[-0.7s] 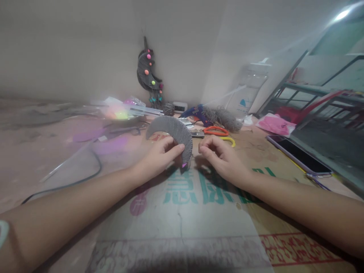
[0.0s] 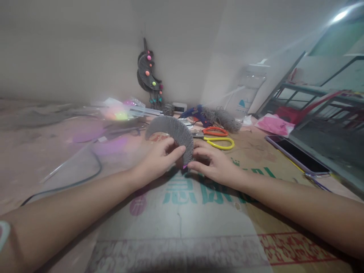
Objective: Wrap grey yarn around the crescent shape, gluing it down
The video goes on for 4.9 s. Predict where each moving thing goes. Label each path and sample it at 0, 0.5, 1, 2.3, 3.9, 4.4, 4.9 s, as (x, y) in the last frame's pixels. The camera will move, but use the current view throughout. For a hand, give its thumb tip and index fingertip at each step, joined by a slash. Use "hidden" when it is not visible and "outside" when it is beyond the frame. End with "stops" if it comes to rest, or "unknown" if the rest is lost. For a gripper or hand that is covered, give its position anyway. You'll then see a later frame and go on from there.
left hand: (186, 147)/(176, 156) (187, 148)/(177, 158) (186, 146)/(177, 156) (184, 146)/(177, 157) (177, 140)/(170, 149) (180, 141)/(172, 153) (179, 141)/(172, 152)
right hand: (187, 165)/(189, 165) (188, 158)/(191, 166) (186, 164)/(188, 162) (201, 149)/(191, 151) (213, 145)/(209, 142) (216, 148)/(209, 146) (206, 144)/(203, 149)

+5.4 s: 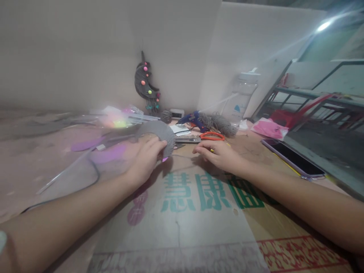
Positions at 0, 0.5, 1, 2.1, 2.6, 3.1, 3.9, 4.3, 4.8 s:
small black thread snips: hidden hidden (186, 129) (195, 161) (191, 164) (190, 166) (194, 164) (191, 166) (191, 166)
right hand: (197, 149)/(195, 154) (169, 149)/(164, 149) (185, 126)/(184, 126) (199, 164)/(190, 158) (195, 168)/(187, 161) (195, 172)/(187, 165) (198, 166)/(189, 161) (195, 171)/(187, 163) (195, 172)/(187, 164)

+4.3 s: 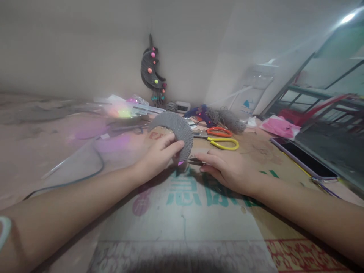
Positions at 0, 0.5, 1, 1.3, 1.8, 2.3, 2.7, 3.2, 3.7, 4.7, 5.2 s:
grey yarn-wrapped crescent: (178, 125) (179, 126) (179, 126) (180, 126) (181, 127) (181, 127) (180, 128) (180, 126) (182, 129) (175, 133) (170, 120)
small black thread snips: (198, 161) (197, 161) (197, 161) (196, 164) (197, 163) (196, 163) (202, 159) (202, 156) (200, 137) hidden hidden
left hand: (184, 142)/(173, 150) (185, 143)/(178, 152) (186, 143)/(177, 151) (186, 143)/(177, 153) (188, 143)/(180, 154) (189, 145)/(180, 155) (188, 144)/(179, 154) (187, 142)/(178, 153) (190, 143)/(180, 153) (186, 149)/(190, 138) (184, 135)/(184, 133)
right hand: (202, 166)/(193, 157) (203, 166)/(193, 158) (204, 167)/(194, 159) (202, 169)/(193, 161) (202, 168)/(192, 161) (202, 168)/(193, 163) (203, 163)/(195, 156) (205, 160)/(197, 151) (199, 140)/(193, 127) (183, 143)/(186, 148) (189, 132)/(186, 140)

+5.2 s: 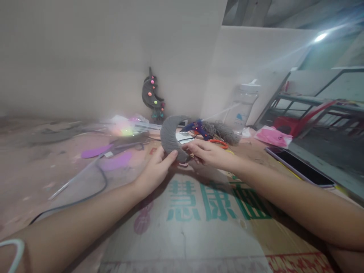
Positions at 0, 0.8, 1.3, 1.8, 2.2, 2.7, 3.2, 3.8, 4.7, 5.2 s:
blue hot glue gun: (195, 127) (195, 127) (195, 127) (208, 119) (222, 154) (215, 164) stops
left hand: (181, 151)/(181, 149) (178, 148)/(176, 153) (180, 148)/(176, 152) (178, 147)/(177, 152) (174, 146)/(175, 150) (174, 147)/(172, 153) (174, 148)/(174, 154) stops
right hand: (186, 148)/(184, 155) (215, 139)/(214, 136) (193, 134)/(197, 131) (205, 129)/(203, 132) (216, 159)/(214, 161) (210, 170)/(217, 172) stops

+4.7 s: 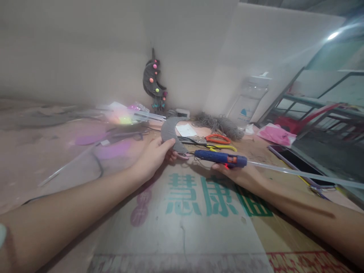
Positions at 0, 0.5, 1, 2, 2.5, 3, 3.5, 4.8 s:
grey yarn-wrapped crescent: (168, 132) (168, 132) (169, 132) (168, 131) (169, 131) (174, 135) (176, 136) (178, 134)
grey yarn strand: (201, 167) (201, 167) (201, 167) (201, 167) (201, 167) (201, 167) (195, 163) (195, 160)
blue hot glue gun: (221, 158) (221, 158) (223, 150) (198, 117) (198, 120) stops
left hand: (176, 140)/(175, 148) (177, 140)/(174, 148) (177, 140)/(175, 148) (179, 138)/(174, 146) (179, 139)/(175, 145) (180, 142)/(176, 132) (182, 147)/(182, 146) (182, 152)/(187, 148)

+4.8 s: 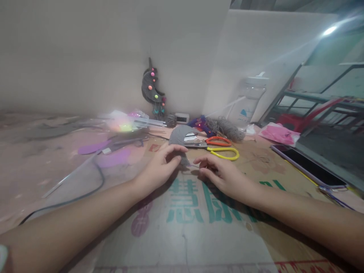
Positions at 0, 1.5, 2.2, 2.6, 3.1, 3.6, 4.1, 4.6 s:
grey yarn-wrapped crescent: (177, 140) (176, 153) (179, 147) (181, 144) (178, 155) (178, 154) (181, 148) (183, 146)
left hand: (182, 157)/(187, 153) (191, 164)/(187, 156) (188, 159)/(184, 156) (187, 158)/(185, 158) (193, 169)/(189, 158) (193, 168)/(187, 158) (191, 165)/(186, 158) (190, 161)/(185, 158)
right hand: (200, 170)/(193, 165) (204, 159)/(203, 162) (201, 164)/(201, 167) (203, 162)/(197, 155) (200, 164)/(199, 164) (200, 166)/(200, 169) (200, 168)/(200, 171) (209, 158)/(200, 156)

